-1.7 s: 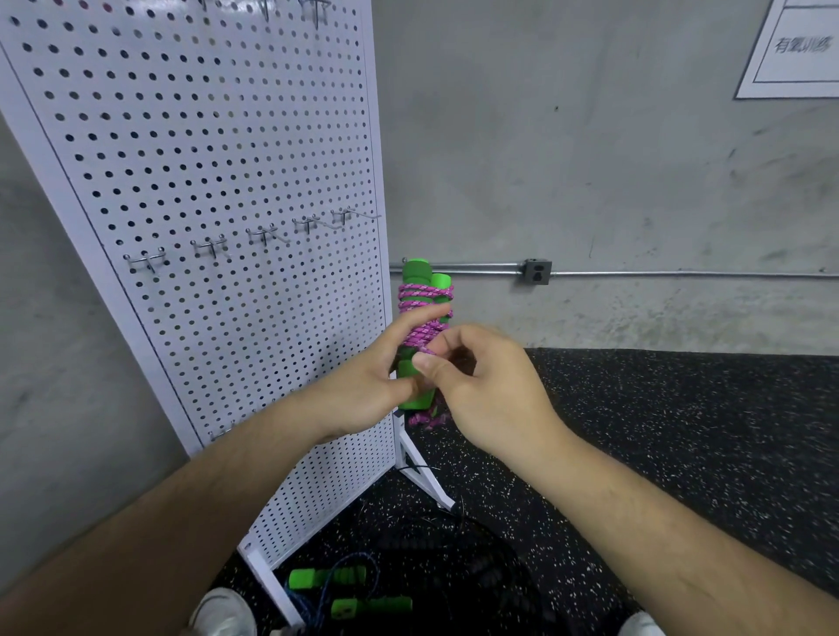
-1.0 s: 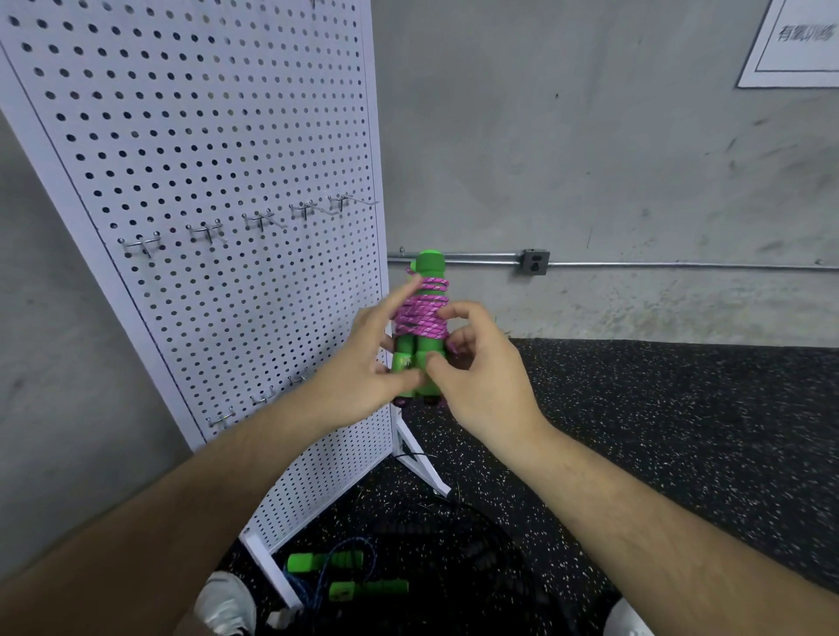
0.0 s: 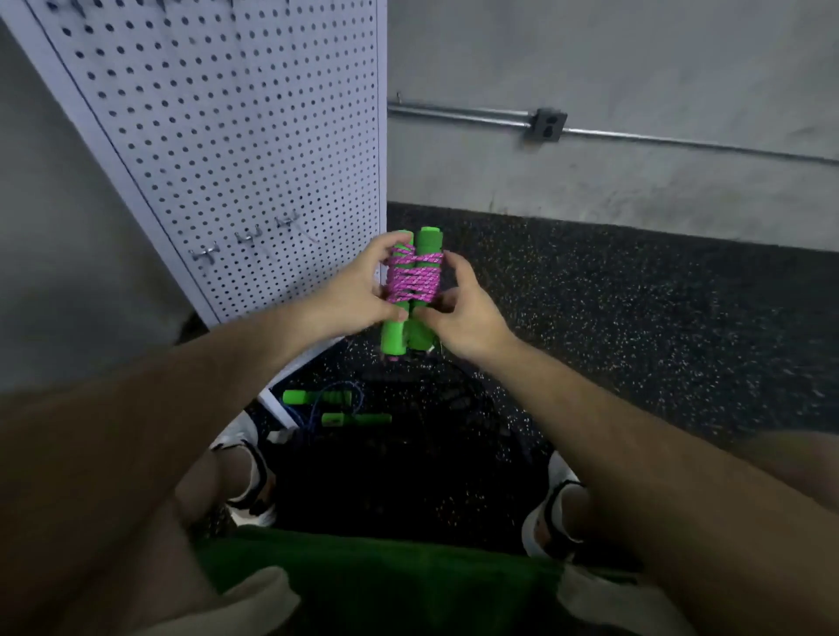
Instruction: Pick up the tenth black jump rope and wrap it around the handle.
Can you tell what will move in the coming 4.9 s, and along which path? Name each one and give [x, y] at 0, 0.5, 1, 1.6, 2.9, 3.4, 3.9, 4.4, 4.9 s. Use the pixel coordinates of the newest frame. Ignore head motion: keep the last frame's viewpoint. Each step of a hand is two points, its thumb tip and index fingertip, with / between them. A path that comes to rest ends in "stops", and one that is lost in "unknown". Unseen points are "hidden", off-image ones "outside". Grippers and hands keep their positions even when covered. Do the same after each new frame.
pink jump rope with green handles: [413, 290] [420, 407] [452, 475] [454, 466] stops
black jump rope with foam handles: hidden hidden [447, 414] [459, 409] [465, 212] [451, 190] [473, 210] [482, 207] [468, 185]
left hand: [402, 321]/[412, 240] [416, 408]/[400, 372] [439, 485]/[431, 464] [452, 419]/[453, 425] [479, 229]/[479, 228] [457, 128]/[459, 148] [466, 222]/[480, 225] [484, 200]/[480, 215] [465, 121]/[477, 134]
right hand: [417, 307]/[441, 252] [429, 426]/[428, 400] [449, 489]/[456, 458] [466, 424]/[465, 410] [510, 136]/[495, 161] [435, 228]/[443, 241] [464, 161]/[470, 184] [489, 157]/[481, 171] [461, 187]/[465, 202]

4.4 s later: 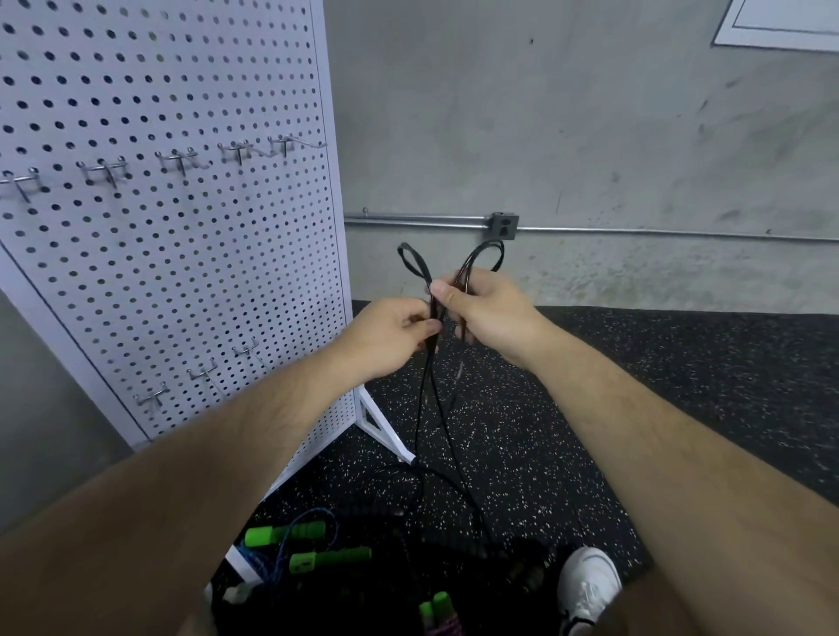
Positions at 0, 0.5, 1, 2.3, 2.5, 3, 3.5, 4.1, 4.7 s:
black jump rope with foam handles: [437, 328] [420, 310] [420, 316] [397, 346] [388, 352] [374, 357] [401, 366] [392, 373] [393, 365]
left hand: [438, 322]/[435, 336] [409, 255]/[422, 265] [421, 313]/[430, 308] [404, 333]/[414, 339] [392, 312]/[402, 316] [382, 253]/[394, 263] [415, 337]/[406, 354] [400, 287]/[409, 299] [405, 316]/[416, 302]
right hand: [437, 283]/[432, 295] [413, 313]/[419, 325] [423, 271]/[418, 281] [402, 256]/[404, 268] [427, 267]/[426, 285] [376, 320]/[376, 318] [398, 272]/[402, 278] [402, 340]/[413, 329] [400, 292]/[411, 311]

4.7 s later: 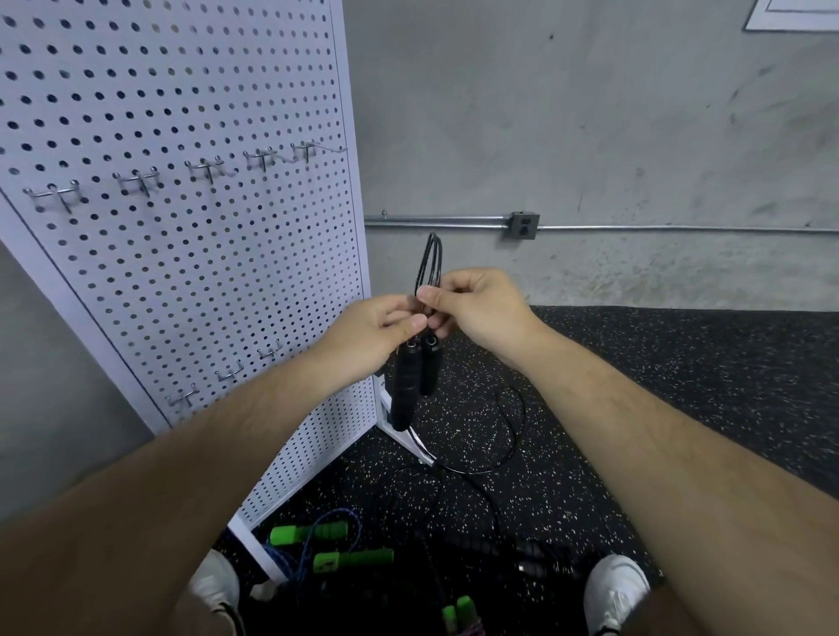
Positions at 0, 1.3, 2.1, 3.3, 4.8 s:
black jump rope with foam handles: [414, 367] [423, 319] [406, 315] [339, 253] [342, 305]
left hand: [427, 318]/[437, 304] [367, 287]/[356, 290] [397, 342]/[384, 290] [342, 273]/[334, 203] [341, 337]/[358, 258]
right hand: [421, 294]/[432, 313] [433, 364]/[437, 298] [429, 341]/[425, 282] [274, 356]/[275, 346] [381, 307]/[396, 316]

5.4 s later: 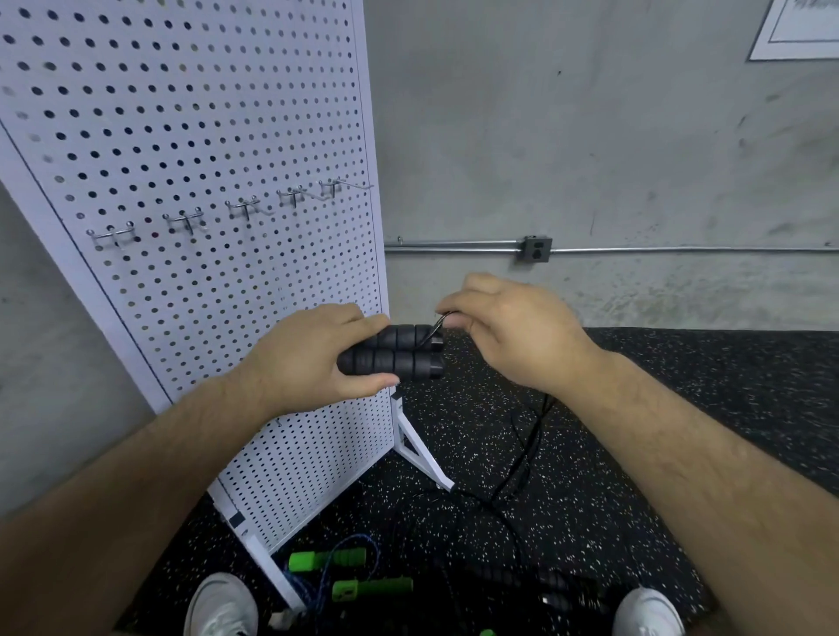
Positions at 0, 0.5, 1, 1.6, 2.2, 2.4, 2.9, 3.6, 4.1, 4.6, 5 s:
black jump rope with foam handles: [391, 351] [408, 324] [370, 329] [431, 376] [394, 319] [379, 318] [406, 362] [439, 334] [421, 334] [453, 374] [475, 366]
left hand: [391, 377]/[389, 326] [409, 353]/[400, 291] [375, 350]/[358, 303] [428, 403]/[430, 340] [399, 347]/[386, 291] [384, 344]/[366, 294] [406, 389]/[401, 335] [447, 371]/[432, 307] [420, 362]/[409, 308] [452, 404]/[444, 339] [461, 402]/[473, 342]
right hand: [447, 316]/[439, 307] [429, 353]/[423, 380] [393, 370]/[402, 397] [465, 313]/[467, 320] [404, 366]/[397, 398] [397, 372]/[400, 403] [448, 321]/[450, 330] [448, 369]/[448, 397] [442, 368]/[449, 400] [470, 322]/[478, 326] [485, 333]/[490, 332]

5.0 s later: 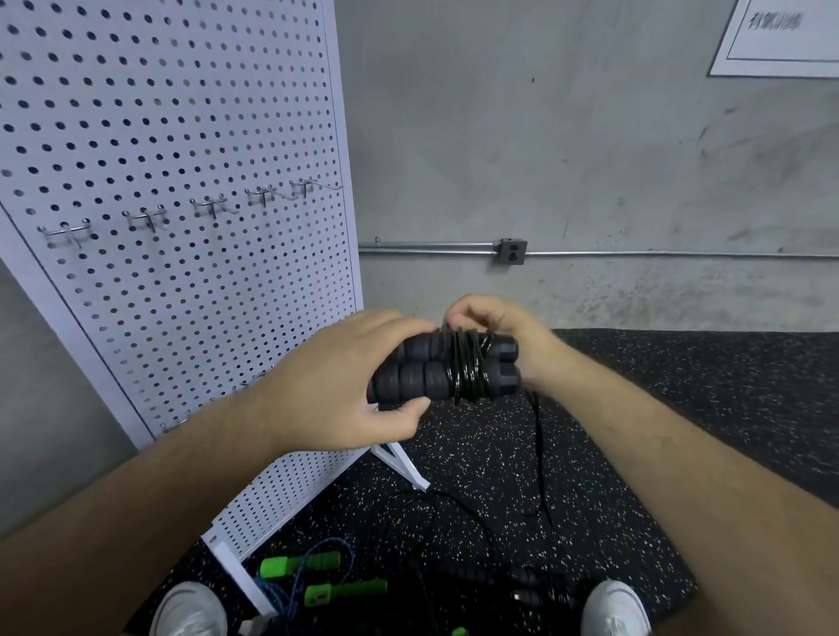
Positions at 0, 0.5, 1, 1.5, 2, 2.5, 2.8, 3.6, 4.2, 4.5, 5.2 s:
black jump rope with foam handles: [439, 367] [363, 317] [400, 375] [440, 356] [384, 340] [419, 395] [460, 388] [387, 342] [452, 413] [455, 342] [366, 293]
left hand: [423, 403]/[437, 343] [360, 347]/[358, 290] [388, 397]/[408, 347] [418, 396]/[427, 321] [364, 363]/[373, 319] [402, 415]/[406, 381] [432, 434]/[440, 354] [359, 369]/[367, 328] [412, 440]/[427, 384] [427, 391]/[424, 328] [367, 308]/[348, 251]
right hand: [450, 335]/[455, 333] [379, 369]/[394, 398] [418, 337]/[427, 338] [446, 367]/[445, 387] [376, 411]/[407, 438] [450, 305]/[447, 317] [465, 323]/[472, 339] [386, 381]/[409, 407] [441, 348]/[438, 346] [448, 368]/[439, 385] [368, 373]/[374, 335]

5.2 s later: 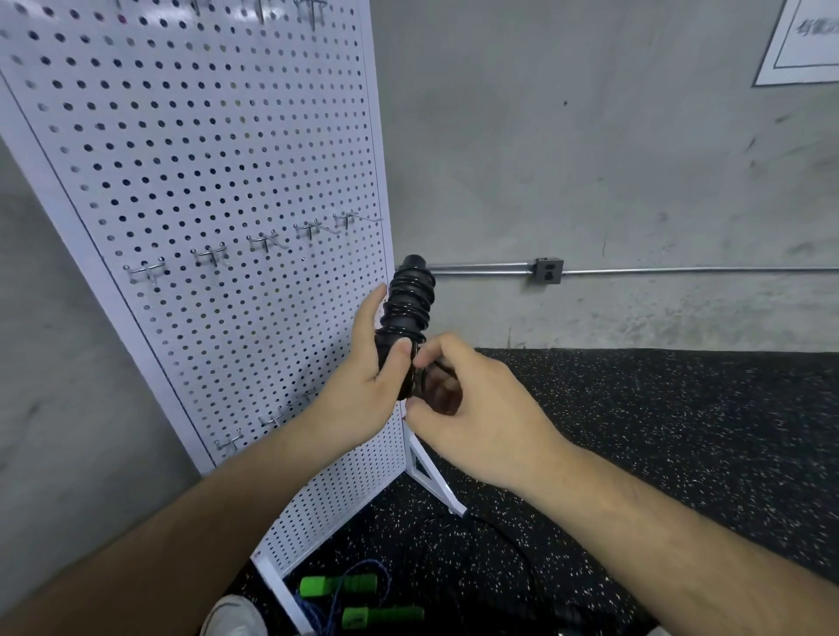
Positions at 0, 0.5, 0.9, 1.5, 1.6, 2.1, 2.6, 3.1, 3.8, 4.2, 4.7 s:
black jump rope with foam handles: [405, 321] [417, 323] [406, 321] [424, 323] [423, 321] [415, 318] [415, 331] [408, 327] [419, 329] [424, 327] [437, 321]
left hand: [406, 336]/[387, 282] [407, 333]/[422, 289] [392, 332]/[416, 303] [408, 341]/[427, 303] [410, 342]/[426, 301] [416, 357]/[421, 291] [421, 383]/[425, 306] [412, 369]/[418, 299] [418, 370]/[424, 299] [418, 357]/[433, 303] [424, 353]/[447, 291]
right hand: [407, 399]/[413, 362] [424, 346]/[433, 285] [458, 339]/[447, 322] [455, 361]/[449, 367] [454, 359]/[449, 362] [447, 366]/[442, 373] [441, 367]/[435, 376] [445, 371]/[429, 365] [444, 355]/[430, 348] [451, 362]/[441, 357] [446, 351]/[439, 347]

